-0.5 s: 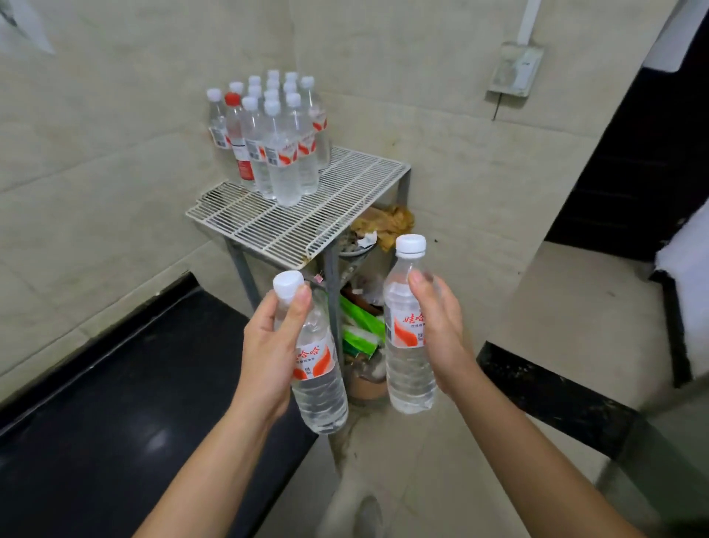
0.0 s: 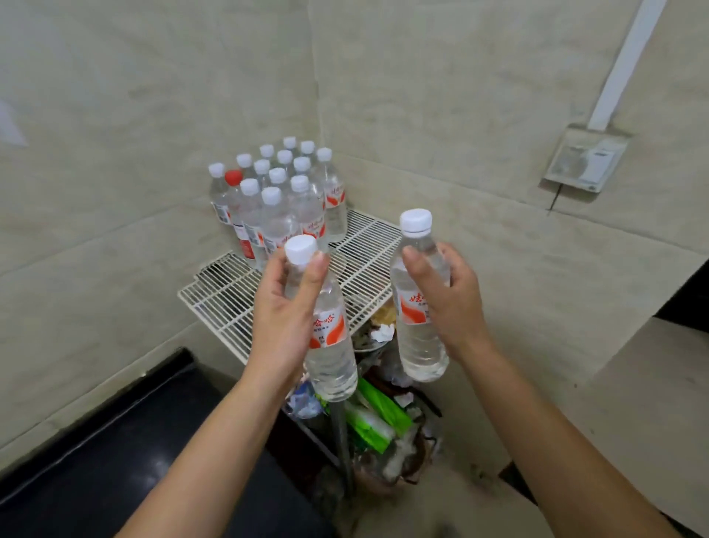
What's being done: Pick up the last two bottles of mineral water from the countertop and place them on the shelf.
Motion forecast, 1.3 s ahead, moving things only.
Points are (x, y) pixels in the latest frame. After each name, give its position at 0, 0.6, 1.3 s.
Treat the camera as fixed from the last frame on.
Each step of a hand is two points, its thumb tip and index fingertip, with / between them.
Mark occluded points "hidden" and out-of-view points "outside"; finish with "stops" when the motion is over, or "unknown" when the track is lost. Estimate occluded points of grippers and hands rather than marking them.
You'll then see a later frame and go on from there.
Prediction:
clear water bottle with white cap: (323, 324) (385, 200) (340, 199)
clear water bottle with white cap: (419, 300) (411, 177) (361, 194)
left hand: (324, 248)/(319, 239) (390, 171)/(375, 169) (342, 174)/(317, 175)
right hand: (408, 250)/(408, 255) (396, 143)/(398, 144) (346, 163)/(348, 172)

